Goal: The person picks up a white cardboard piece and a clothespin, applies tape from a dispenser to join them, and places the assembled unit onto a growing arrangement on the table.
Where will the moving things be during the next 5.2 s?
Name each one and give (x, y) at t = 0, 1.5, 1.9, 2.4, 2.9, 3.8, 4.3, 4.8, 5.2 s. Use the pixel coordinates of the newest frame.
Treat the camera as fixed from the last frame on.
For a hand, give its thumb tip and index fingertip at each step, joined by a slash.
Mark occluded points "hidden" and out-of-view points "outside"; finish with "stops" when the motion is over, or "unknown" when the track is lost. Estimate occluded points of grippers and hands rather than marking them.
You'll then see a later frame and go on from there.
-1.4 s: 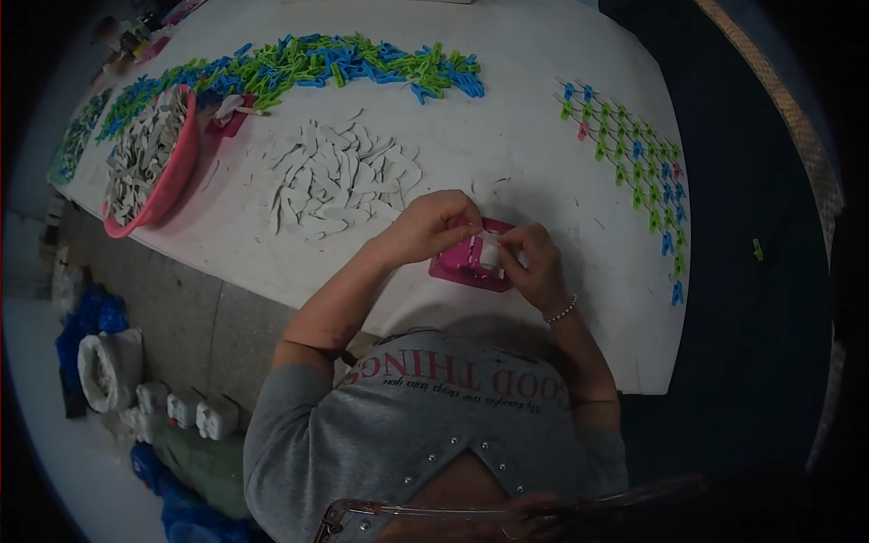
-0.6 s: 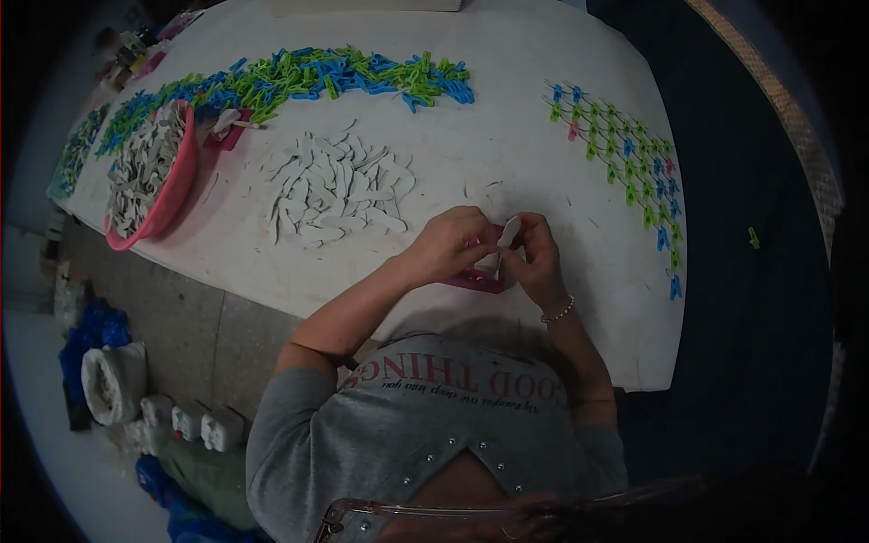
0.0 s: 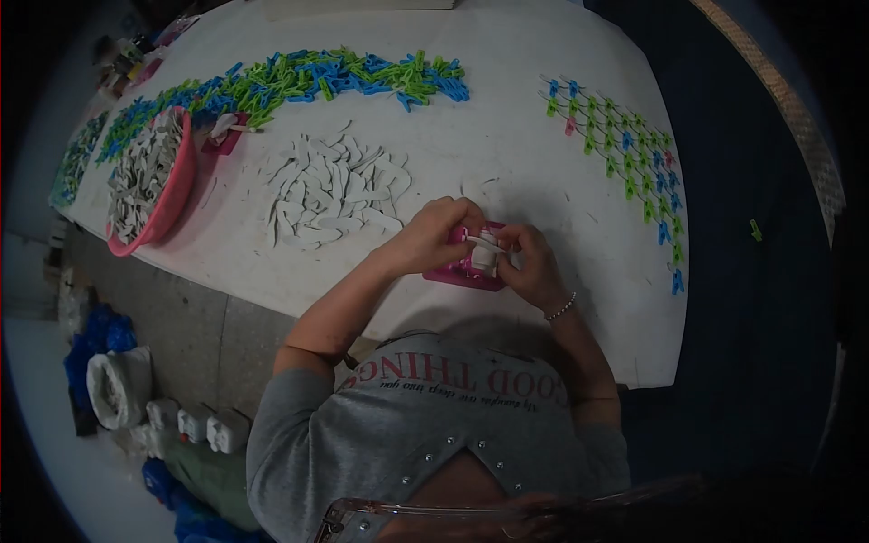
white cardboard piece: (486, 244) (445, 176) (435, 165) (437, 167) (459, 194) (483, 214) (658, 258) (663, 250) (663, 250)
blue clothespin: hidden (453, 119) (453, 119) (481, 128) (494, 213) (508, 231) (660, 269) (664, 261) (664, 261)
left hand: (469, 246)/(475, 227) (434, 196)/(427, 170) (428, 189)/(419, 162) (431, 192)/(424, 164) (447, 221)/(449, 187) (457, 238)/(467, 193) (444, 201)/(444, 165) (427, 177)/(425, 151) (342, 143)/(342, 132)
right hand: (503, 254)/(503, 236) (422, 57)/(426, 81) (456, 113)/(470, 110) (478, 136)/(491, 128) (509, 224)/(519, 211) (542, 240)/(535, 237) (663, 277)/(663, 278) (668, 268)/(669, 270) (650, 258)/(653, 260)

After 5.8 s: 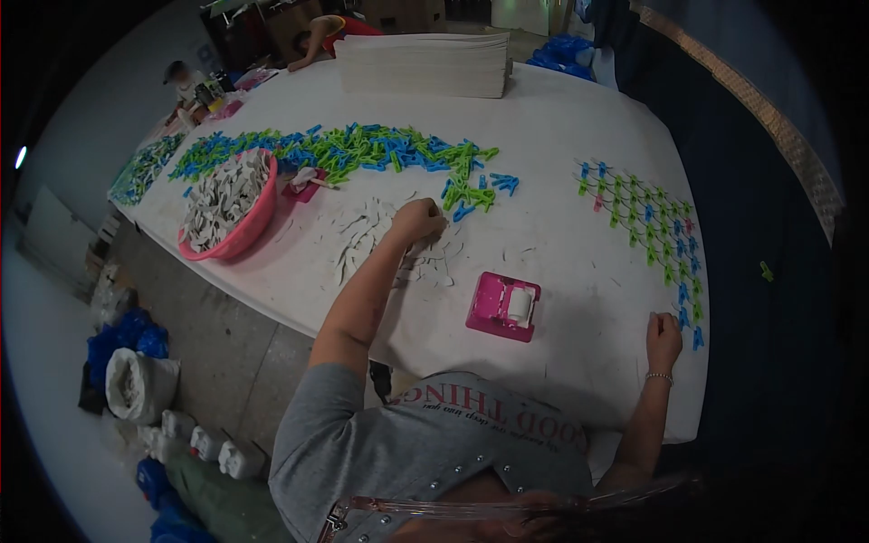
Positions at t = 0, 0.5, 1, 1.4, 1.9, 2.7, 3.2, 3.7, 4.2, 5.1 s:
white cardboard piece: hidden (403, 195) (505, 266) (515, 288) (519, 298) (534, 283) (517, 294) (534, 305) (525, 249) (490, 240)
blue clothespin: (505, 182) (505, 182) (505, 182) (505, 182) (505, 182) (505, 182) (505, 182) (505, 182) (505, 182) (529, 240)
left hand: (441, 220)/(431, 217) (396, 186)/(398, 186) (491, 248)/(495, 245) (508, 276)/(507, 273) (506, 292)/(505, 287) (518, 300)/(515, 293) (511, 294)/(515, 275) (515, 307)/(522, 292) (509, 279)/(510, 260) (487, 258)/(487, 233)
right hand: (655, 314)/(657, 321) (615, 282)/(617, 286) (514, 283)/(511, 272) (527, 297)/(527, 287) (532, 306)/(530, 300) (529, 301)/(535, 274) (527, 306)/(528, 285) (547, 309)/(548, 287) (539, 249)/(534, 230) (539, 246)/(549, 236)

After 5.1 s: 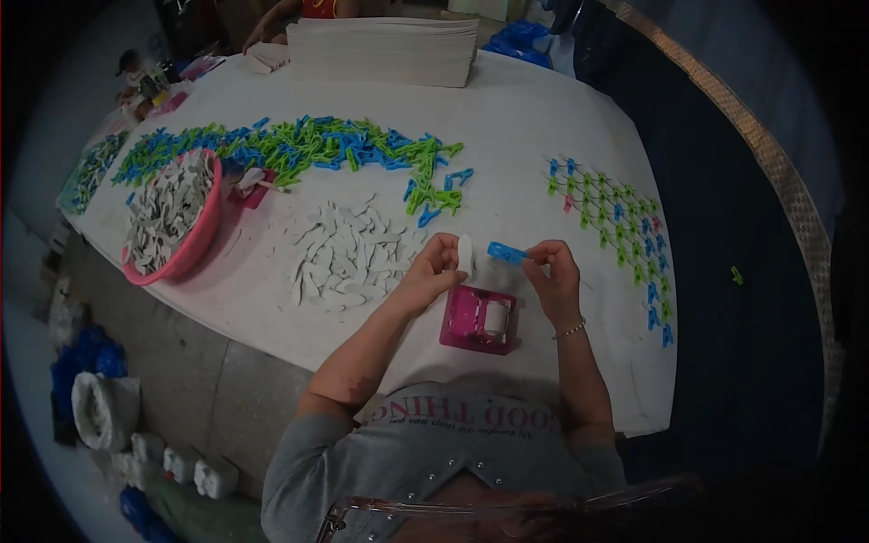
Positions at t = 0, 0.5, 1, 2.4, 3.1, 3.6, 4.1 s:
white cardboard piece: (464, 254) (475, 265) (478, 254) (539, 147) stops
blue clothespin: (506, 252) (492, 279) (499, 257) (537, 151) stops
left hand: (464, 275)/(463, 248) (470, 289)/(471, 260) (471, 275)/(467, 240) (467, 256)/(461, 251) (464, 257)/(461, 250) (465, 257)/(461, 249) (404, 215)/(402, 208)
right hand: (520, 261)/(530, 250) (507, 291)/(519, 273) (523, 250)/(520, 251) (507, 163)/(524, 165) (519, 158)/(531, 160) (505, 162)/(522, 162) (537, 279)/(532, 267)

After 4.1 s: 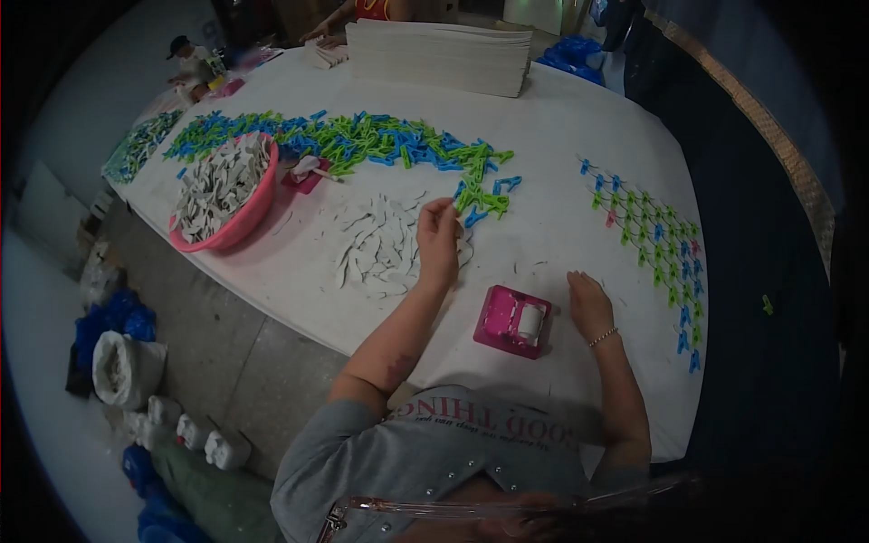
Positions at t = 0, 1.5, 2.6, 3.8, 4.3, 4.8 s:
white cardboard piece: hidden (528, 297) (556, 315) (544, 323) (534, 275) (516, 264)
left hand: (452, 212)/(451, 205) (522, 287)/(522, 282) (535, 325)/(536, 317) (526, 324)/(532, 309) (523, 296)/(524, 276) (509, 283)/(506, 258)
right hand: (573, 289)/(571, 276) (536, 310)/(539, 306) (559, 316)/(563, 301) (554, 331)/(558, 310) (553, 265)/(550, 248) (514, 214)/(522, 210)

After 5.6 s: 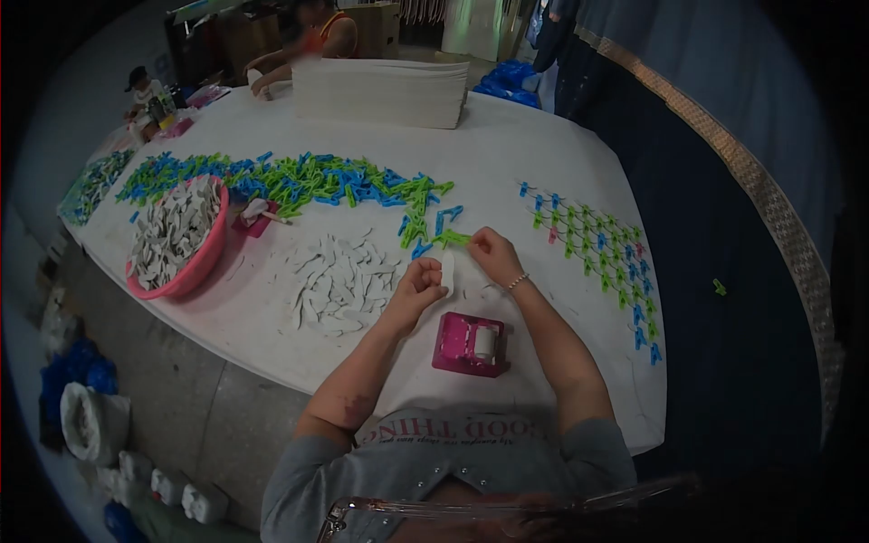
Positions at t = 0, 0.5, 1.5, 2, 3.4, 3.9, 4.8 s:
white cardboard piece: (447, 270) (460, 280) (522, 249) (519, 233) hidden (525, 203) (525, 203)
green clothespin: (455, 239) (480, 289) (523, 257) (516, 244) hidden (521, 207) (521, 207)
left hand: (445, 291)/(441, 268) (452, 300)/(450, 275) (449, 286)/(441, 264) (447, 283)/(441, 267) (442, 280)/(440, 264) (376, 244)/(375, 235) (473, 296)/(473, 286)
right hand: (469, 247)/(473, 245) (496, 297)/(506, 287) (525, 264)/(530, 262) (503, 269)/(511, 257) unknown

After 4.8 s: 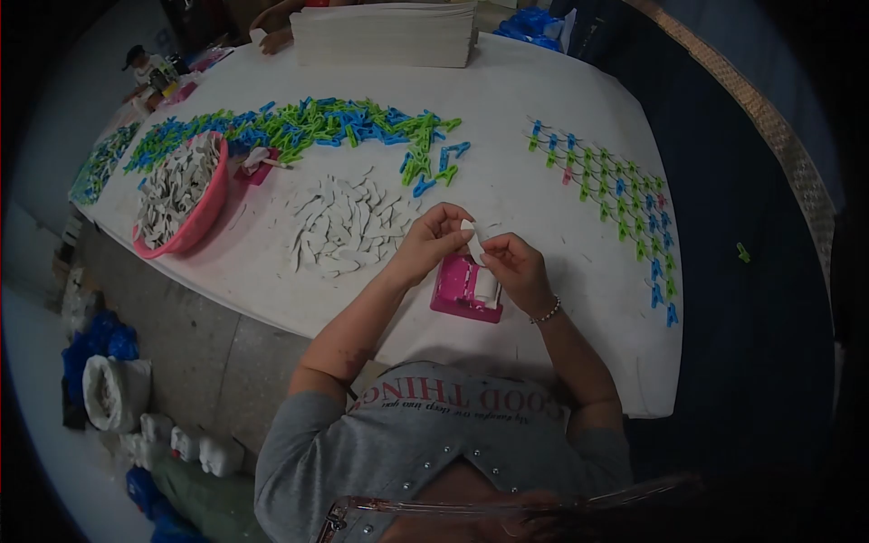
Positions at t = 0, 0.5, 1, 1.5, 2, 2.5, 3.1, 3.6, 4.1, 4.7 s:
white cardboard piece: (472, 242) (480, 270) (493, 281) (504, 265) (484, 269) (497, 287) (518, 281) (356, 258) (246, 245) (252, 247)
white-handled pointed tool: (276, 163) (276, 163) (276, 163) (276, 163) (276, 163) (276, 163) (276, 163) (276, 163) (276, 163) (258, 166)
left hand: (469, 232)/(470, 222) (478, 258)/(475, 253) (478, 284)/(478, 275) (490, 284)/(487, 276) (478, 270)/(482, 249) (477, 286)/(481, 272) (498, 298)/(501, 279) (354, 277)/(339, 261) (247, 259)/(236, 255) (252, 263)/(242, 256)
right hand: (483, 260)/(485, 248) (492, 278)/(494, 270) (510, 287)/(510, 280) (501, 281)/(508, 250) (490, 285)/(493, 261) (511, 294)/(507, 275) (529, 287)/(529, 256) (517, 266)/(517, 244) (284, 190)/(288, 175) (261, 167)/(256, 163)

